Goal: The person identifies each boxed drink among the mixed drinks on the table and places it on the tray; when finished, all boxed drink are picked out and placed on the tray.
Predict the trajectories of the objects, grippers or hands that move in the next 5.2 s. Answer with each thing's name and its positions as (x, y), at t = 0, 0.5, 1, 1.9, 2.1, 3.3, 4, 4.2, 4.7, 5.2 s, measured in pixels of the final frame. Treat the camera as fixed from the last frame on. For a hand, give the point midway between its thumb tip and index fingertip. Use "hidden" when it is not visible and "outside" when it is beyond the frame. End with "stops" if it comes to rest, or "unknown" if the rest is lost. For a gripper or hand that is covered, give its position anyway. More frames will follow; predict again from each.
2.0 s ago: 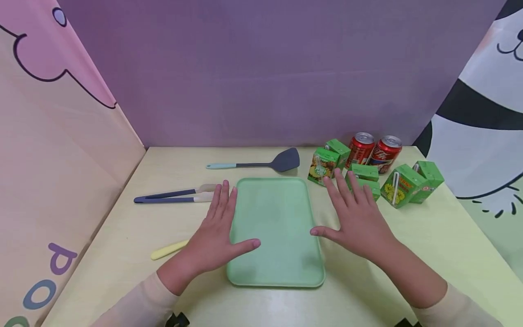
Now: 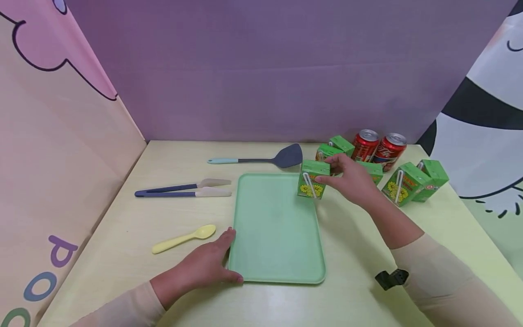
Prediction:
green juice box with yellow flowers: (313, 179) (277, 176) (257, 179) stops
green juice box with yellow flowers: (372, 173) (372, 173) (372, 173) (372, 173) (372, 173) (361, 181) (327, 174) (318, 173) (298, 177) (295, 179)
right hand: (328, 170) (291, 168) (271, 169) (314, 149) (340, 143) (367, 169) (336, 163) (326, 162) (306, 168) (302, 171)

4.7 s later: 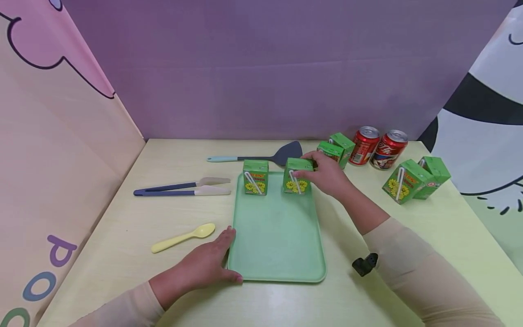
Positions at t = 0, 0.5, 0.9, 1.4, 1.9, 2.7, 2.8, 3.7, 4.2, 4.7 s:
green juice box with brown picture: (331, 151) (331, 151) (331, 151) (331, 151) (326, 163) (333, 168) (334, 169) (308, 193) (267, 201) (253, 205)
right hand: (305, 166) (302, 169) (320, 152) (341, 149) (340, 155) (348, 158) (350, 158) (324, 181) (284, 191) (270, 193)

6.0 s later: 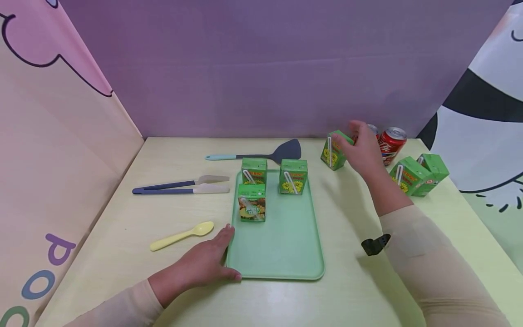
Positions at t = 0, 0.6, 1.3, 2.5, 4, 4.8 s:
green juice box with yellow flowers: (334, 151) (336, 150) (338, 148) (308, 192) (295, 203) (295, 203)
right hand: (348, 129) (349, 141) (352, 139) (321, 184) (360, 159) (418, 168)

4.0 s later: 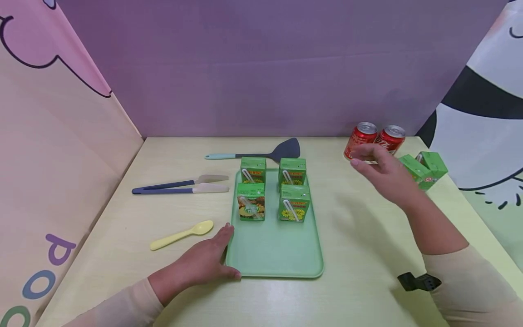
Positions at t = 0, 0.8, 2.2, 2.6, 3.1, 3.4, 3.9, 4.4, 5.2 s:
green juice box with yellow flowers: (413, 168) (401, 177) (352, 188) (332, 210) (296, 232) (277, 240) (257, 239) (252, 239) (252, 239)
right hand: (359, 157) (417, 165) (362, 178) (341, 200) (305, 223) (285, 233) (267, 230) (262, 229) (327, 171)

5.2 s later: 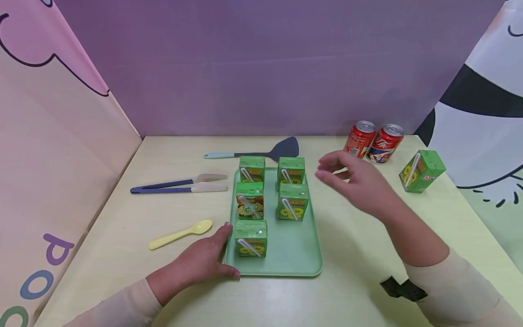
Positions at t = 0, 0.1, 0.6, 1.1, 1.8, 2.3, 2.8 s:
green juice box with yellow flowers: (422, 171) (422, 171) (422, 171) (420, 172) (410, 173) (385, 174) (354, 196)
right hand: (326, 170) (346, 158) (425, 135) (439, 157) (425, 158) (393, 160) (358, 183)

